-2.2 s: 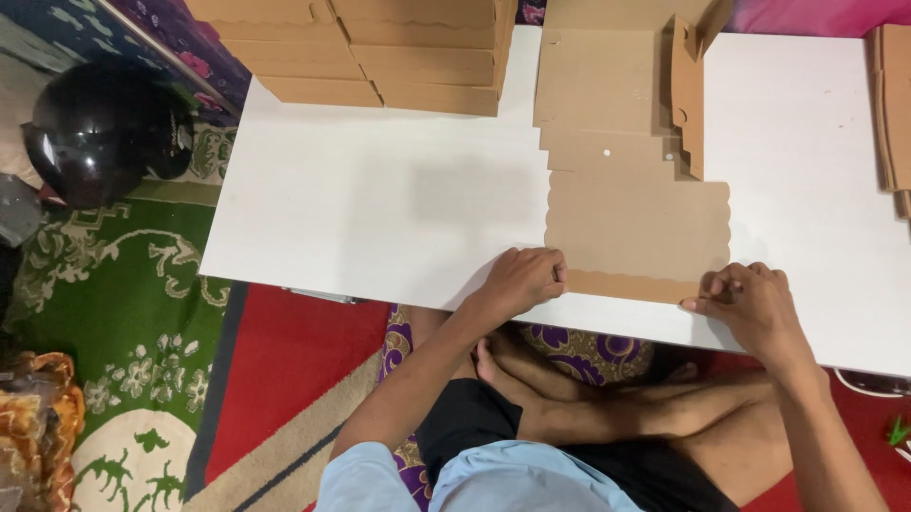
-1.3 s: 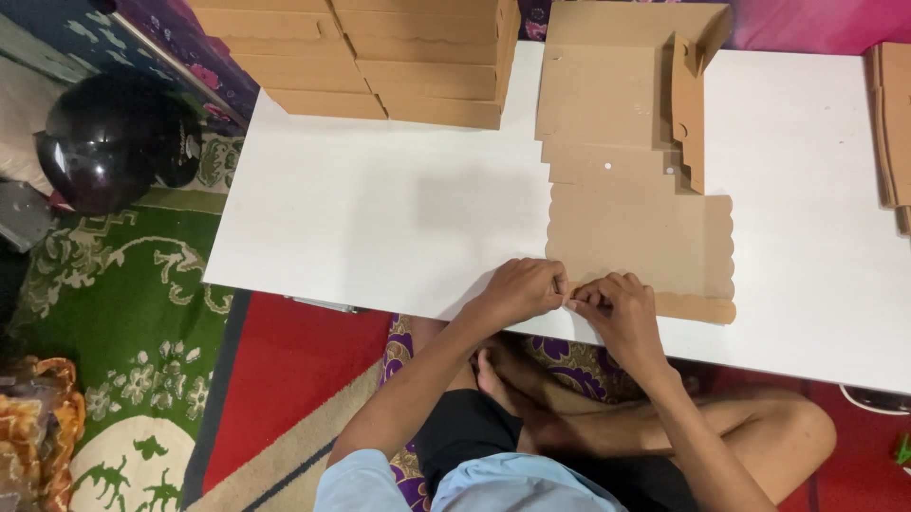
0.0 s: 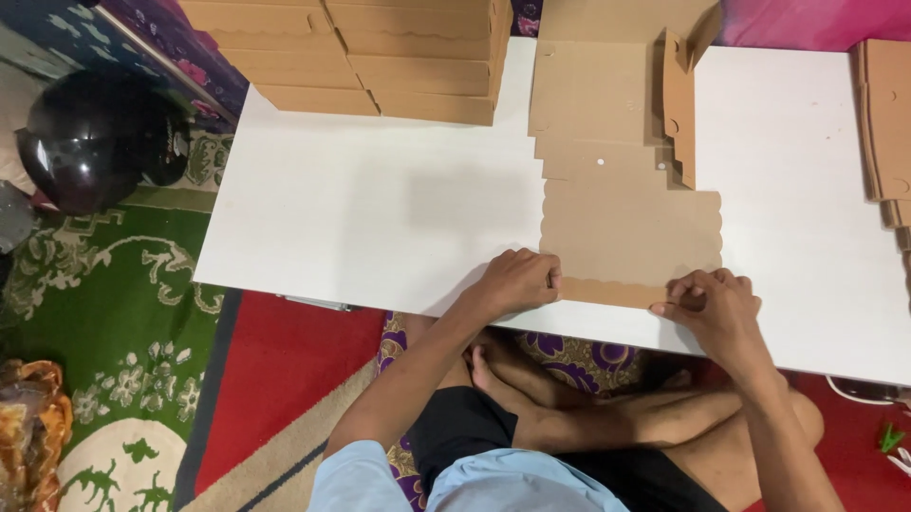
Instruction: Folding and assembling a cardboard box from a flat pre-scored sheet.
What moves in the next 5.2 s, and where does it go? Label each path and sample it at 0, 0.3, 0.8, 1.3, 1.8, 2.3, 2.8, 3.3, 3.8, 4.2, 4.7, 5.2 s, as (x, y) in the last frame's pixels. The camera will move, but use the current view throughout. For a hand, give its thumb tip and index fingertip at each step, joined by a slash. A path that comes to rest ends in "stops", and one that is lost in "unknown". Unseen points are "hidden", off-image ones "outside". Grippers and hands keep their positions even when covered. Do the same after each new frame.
right hand: (653, 314)/(676, 309) (697, 320)/(721, 311) (581, 296)/(589, 293) (583, 297)/(598, 287) (673, 309)/(697, 304) (589, 302)/(591, 289) (562, 293)/(583, 290) (584, 302)/(612, 297) (662, 310)/(691, 302) (693, 314)/(724, 314) (591, 292)/(593, 284) (566, 294)/(572, 286)

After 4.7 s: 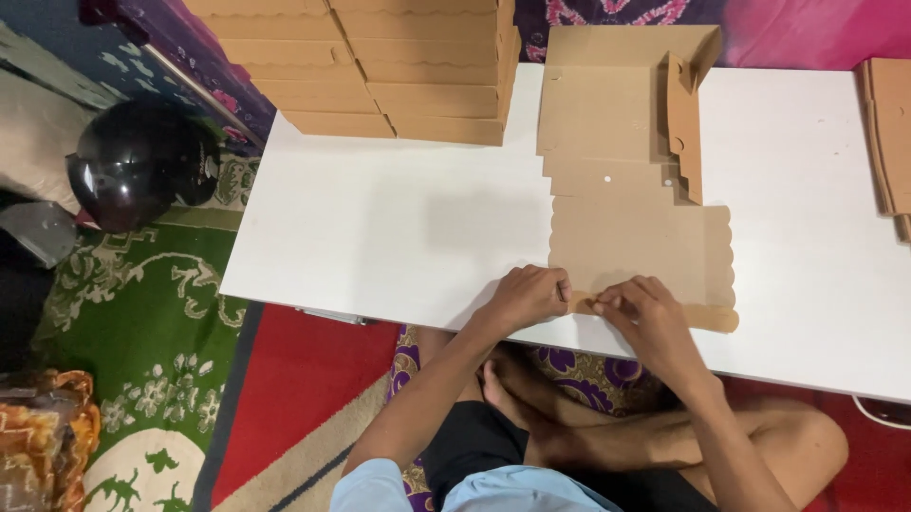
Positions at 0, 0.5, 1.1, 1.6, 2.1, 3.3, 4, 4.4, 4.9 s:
right hand: (599, 310)/(602, 302) (575, 312)/(581, 303) (585, 315)/(599, 308) (583, 316)/(598, 310) (631, 322)/(656, 319) (581, 309)/(592, 309) (578, 313)/(590, 307) (582, 313)/(596, 309) (624, 322)/(639, 318)

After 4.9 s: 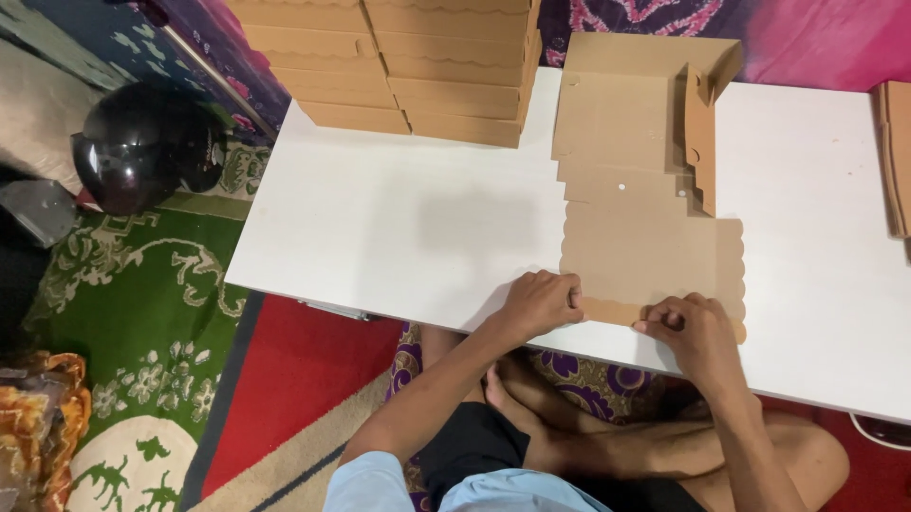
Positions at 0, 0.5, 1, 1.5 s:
right hand: (638, 330)/(653, 327) (715, 345)/(739, 336) (693, 329)/(698, 321) (588, 325)/(598, 314)

